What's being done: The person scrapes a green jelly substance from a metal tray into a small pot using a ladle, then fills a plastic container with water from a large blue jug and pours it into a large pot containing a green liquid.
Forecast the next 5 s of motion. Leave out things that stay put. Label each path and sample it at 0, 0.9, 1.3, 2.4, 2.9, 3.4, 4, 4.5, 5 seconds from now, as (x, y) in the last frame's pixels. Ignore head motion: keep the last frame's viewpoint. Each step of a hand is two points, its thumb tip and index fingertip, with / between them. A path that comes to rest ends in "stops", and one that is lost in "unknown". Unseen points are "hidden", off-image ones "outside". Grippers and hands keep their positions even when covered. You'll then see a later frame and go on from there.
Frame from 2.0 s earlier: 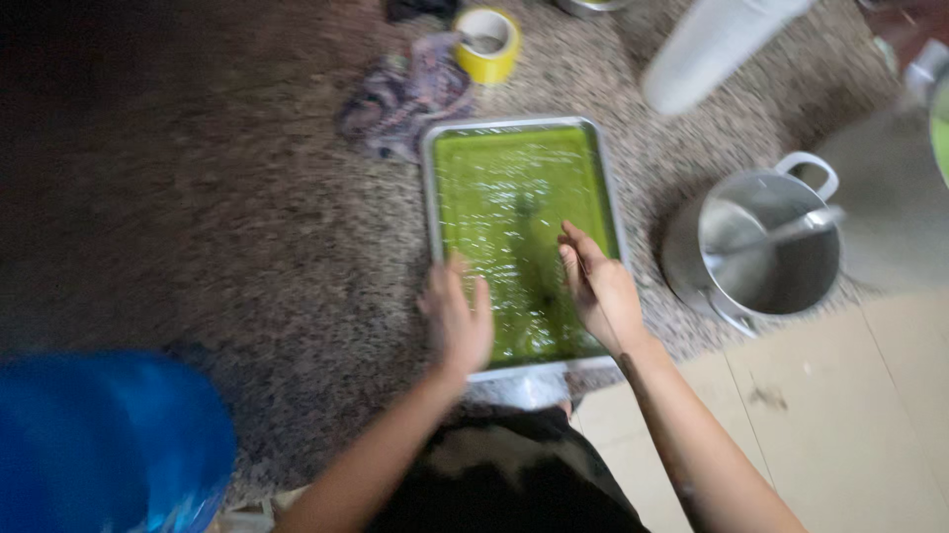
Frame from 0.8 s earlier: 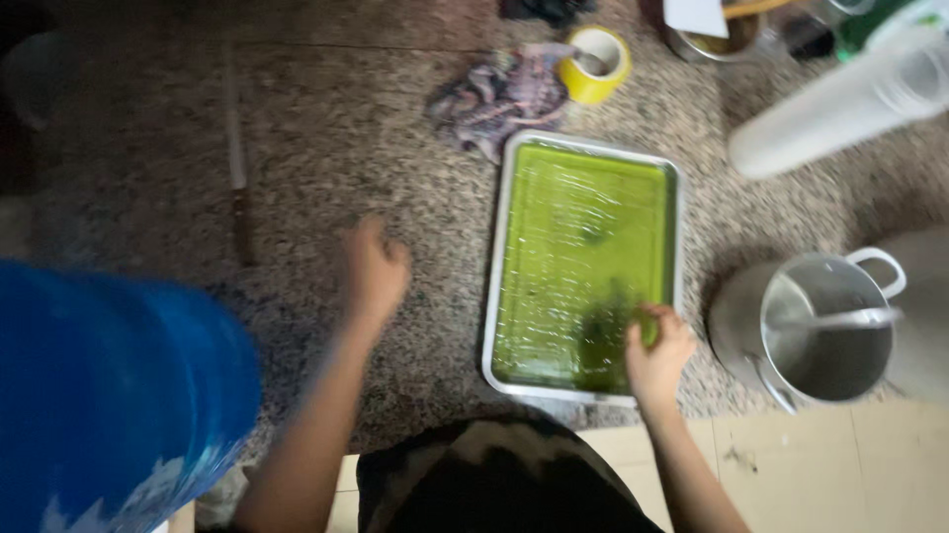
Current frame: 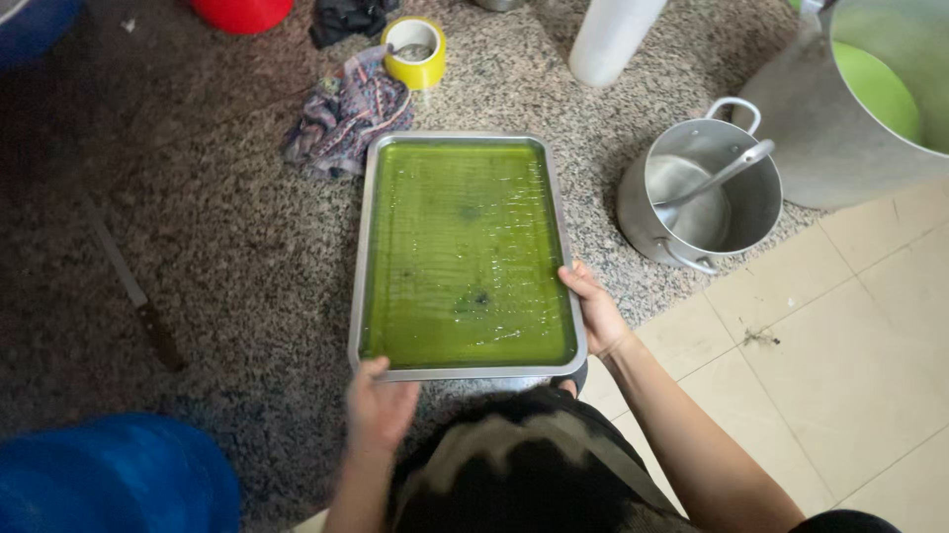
metal tray of green jelly: (466, 255) (467, 252) (436, 262) (431, 273) (432, 278) (438, 276) (434, 274) (433, 279) (424, 285)
metal ladle: (712, 181) (712, 181) (712, 181) (602, 264) (590, 260) (602, 268) (616, 247) (580, 221) (623, 257)
small two-handled metal pot: (703, 190) (690, 221) (629, 248) (640, 256) stops
left hand: (386, 360)/(392, 328) (387, 370)/(400, 312) (365, 380)/(366, 319) (342, 365)/(349, 308) (338, 369)/(349, 310) (339, 365)/(345, 313) (327, 359)/(332, 323) (315, 355)/(327, 321) (278, 355)/(300, 329)
right hand: (564, 273)/(556, 268) (721, 277)/(732, 272) (639, 327)/(656, 313) (678, 312)/(672, 297) (663, 317)/(650, 301) (676, 333)/(667, 316) (662, 309)/(656, 294) (609, 287)/(614, 258) (643, 317)/(644, 291)

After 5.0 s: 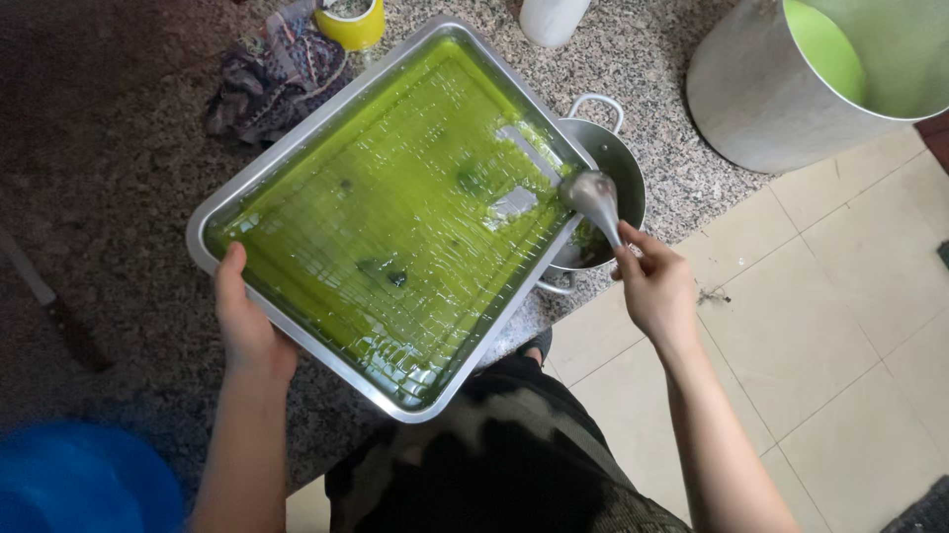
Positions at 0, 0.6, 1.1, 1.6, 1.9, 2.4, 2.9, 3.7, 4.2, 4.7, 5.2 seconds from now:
metal tray of green jelly: (397, 216) (400, 216) (407, 214) (413, 213) (413, 212) (418, 214) (421, 218) (417, 226) (426, 228) (421, 226) (432, 225)
metal ladle: (601, 210) (584, 216) (535, 278) (573, 230) (580, 208) (623, 218) (519, 192) (549, 186) (500, 89) (593, 198) (495, 131)
left hand: (235, 254)/(261, 236) (228, 253)/(261, 224) (237, 248)/(258, 229) (238, 242)/(273, 217) (241, 239)/(273, 218) (245, 242)/(273, 222) (245, 247)/(275, 226) (240, 252)/(285, 227) (254, 247)/(283, 232) (247, 243)/(289, 225) (260, 244)/(283, 236)
right hand: (619, 249)/(623, 224) (608, 258)/(609, 246) (590, 304)/(578, 286) (620, 264)/(617, 252) (611, 246)/(607, 232) (644, 267)/(645, 256) (549, 250)/(546, 223) (579, 240)/(578, 209) (527, 146)/(530, 121) (612, 260)/(619, 235) (525, 181)/(526, 156)

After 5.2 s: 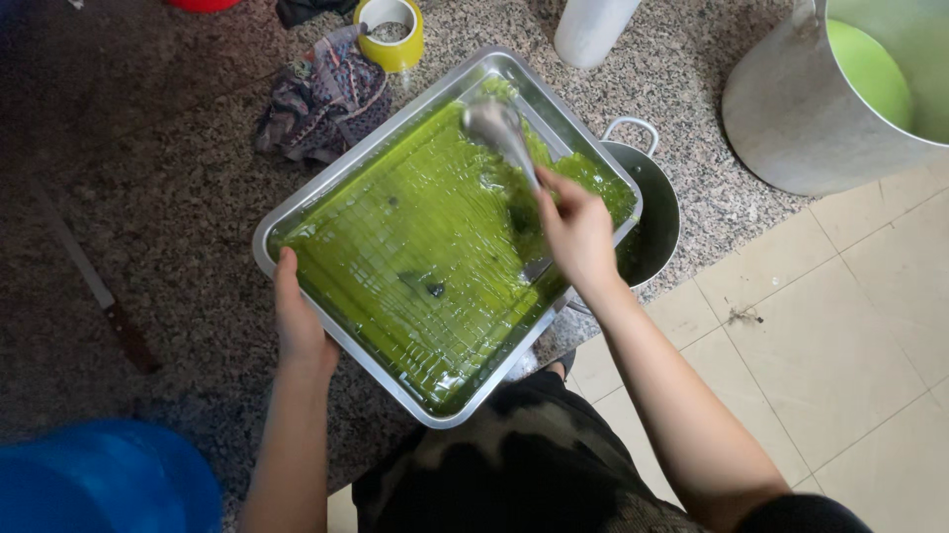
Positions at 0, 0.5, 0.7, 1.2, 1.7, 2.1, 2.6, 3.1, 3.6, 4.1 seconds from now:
metal ladle: (510, 144) (552, 165) (536, 147) (560, 234) (608, 231) (599, 228) (607, 225) (607, 236) (489, 276) (464, 252)
left hand: (285, 255)/(307, 247) (286, 251)/(321, 233) (288, 249)/(323, 233) (283, 245)/(311, 228) stops
right hand: (540, 192)/(541, 168) (578, 221)/(582, 197) (563, 200)/(568, 176) (598, 299)/(595, 283) (635, 290)/(634, 275) (624, 302)/(616, 290) (626, 280)/(624, 268) (638, 304)/(630, 291) (546, 335)/(536, 321) (519, 317)/(509, 307)

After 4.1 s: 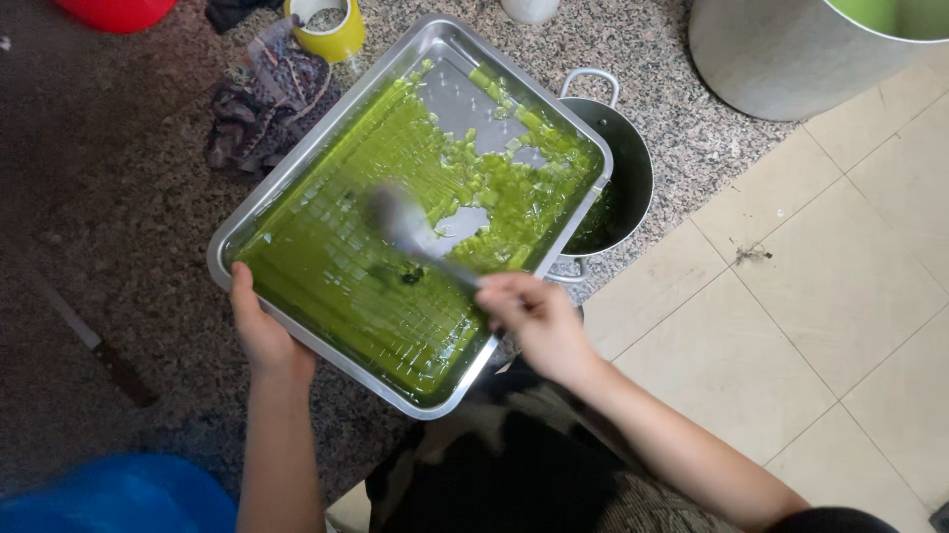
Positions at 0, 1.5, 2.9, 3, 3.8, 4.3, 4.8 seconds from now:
metal tray of green jelly: (412, 215) (416, 218) (421, 211) (420, 212) (403, 216) (398, 221) (397, 233)
metal ladle: (420, 244) (439, 156) (602, 191) (608, 192) (434, 312) (395, 305) (455, 241)
left hand: (234, 270)/(265, 243) (243, 270)/(282, 239) (247, 269)/(271, 250) (244, 267)/(273, 245) (221, 280)/(259, 248) (222, 291)/(257, 260) (219, 299)/(254, 266)
right hand: (487, 301)/(477, 292) (490, 205)/(485, 223) (635, 249)/(633, 236) (641, 255)/(638, 242) (509, 331)/(502, 329) (470, 332)/(472, 340) (516, 283)/(513, 284)

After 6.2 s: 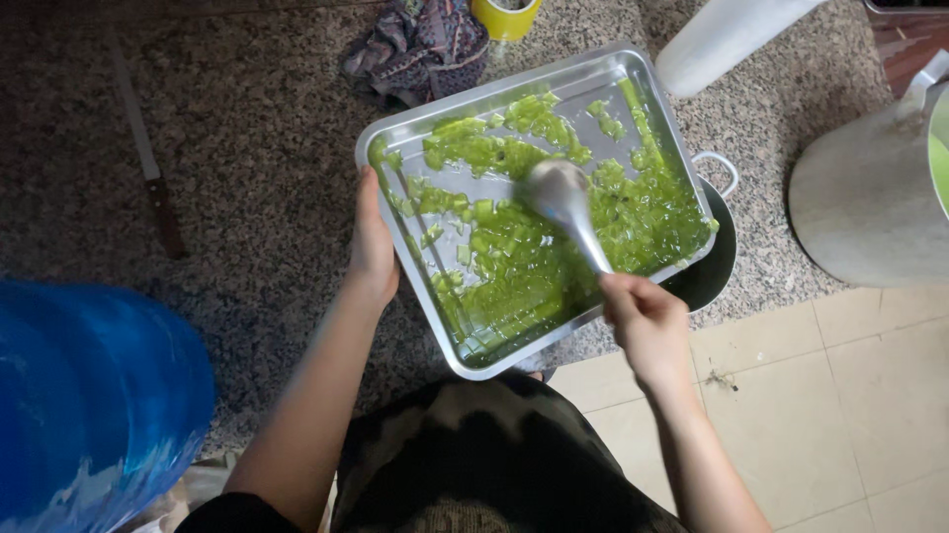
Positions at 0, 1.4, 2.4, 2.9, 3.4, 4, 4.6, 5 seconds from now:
metal ladle: (572, 216) (543, 281) (506, 335) (608, 273) (614, 256) (667, 272) (633, 237) (687, 269)
left hand: (364, 173)/(402, 161) (353, 166)/(384, 159) (350, 159)/(384, 150) (353, 159)/(376, 150) (353, 154)/(380, 141) (352, 151)/(369, 149) (346, 159)/(356, 157) (347, 162)/(372, 163)
right hand: (609, 282)/(598, 282) (605, 344)/(593, 341) (585, 366)/(574, 360) (672, 317)/(667, 310) (640, 324)/(644, 308) (680, 338)/(691, 329) (646, 313)/(652, 296) (687, 342)/(694, 327)

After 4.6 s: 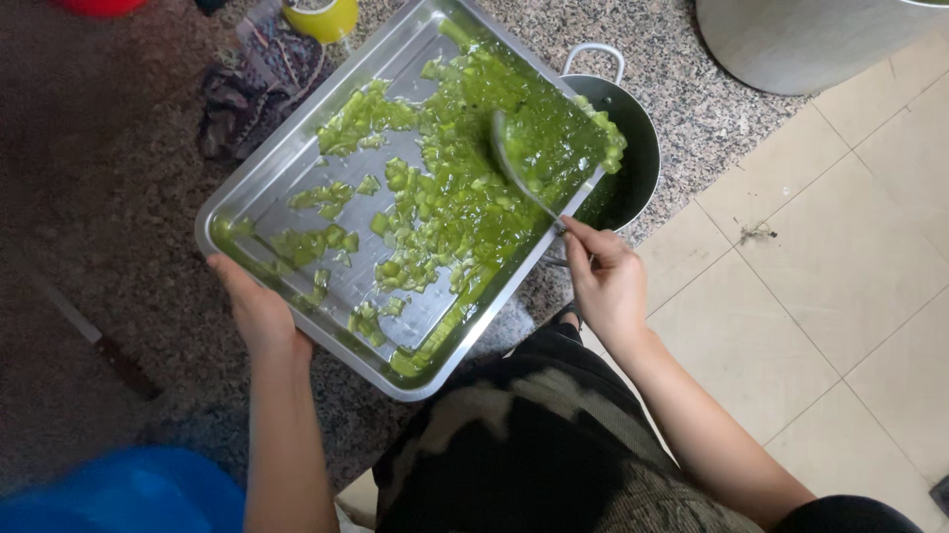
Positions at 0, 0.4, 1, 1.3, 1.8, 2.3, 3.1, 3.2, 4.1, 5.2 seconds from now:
metal tray of green jelly: (406, 190) (410, 193) (409, 198) (410, 195) (413, 194) (408, 192) (404, 210) (404, 210) (398, 206) (400, 201)
metal ladle: (519, 178) (588, 177) (527, 162) (604, 180) (504, 240) (606, 177) (420, 339) (426, 345) (543, 211) (496, 250)
left hand: (215, 263)/(242, 249) (220, 264)/(261, 244) (219, 269)/(252, 249) (217, 263)/(256, 235) (215, 258)/(257, 226) (208, 261)/(247, 230) (202, 278)/(238, 250) stops
right hand: (569, 241)/(567, 221) (624, 245)/(624, 228) (570, 226)/(567, 209) (632, 252)/(630, 240) (573, 284)/(567, 275) (649, 239)/(647, 234) (492, 310)/(489, 320) (496, 309)/(497, 320) (605, 179)/(599, 172) (557, 310)/(551, 288)

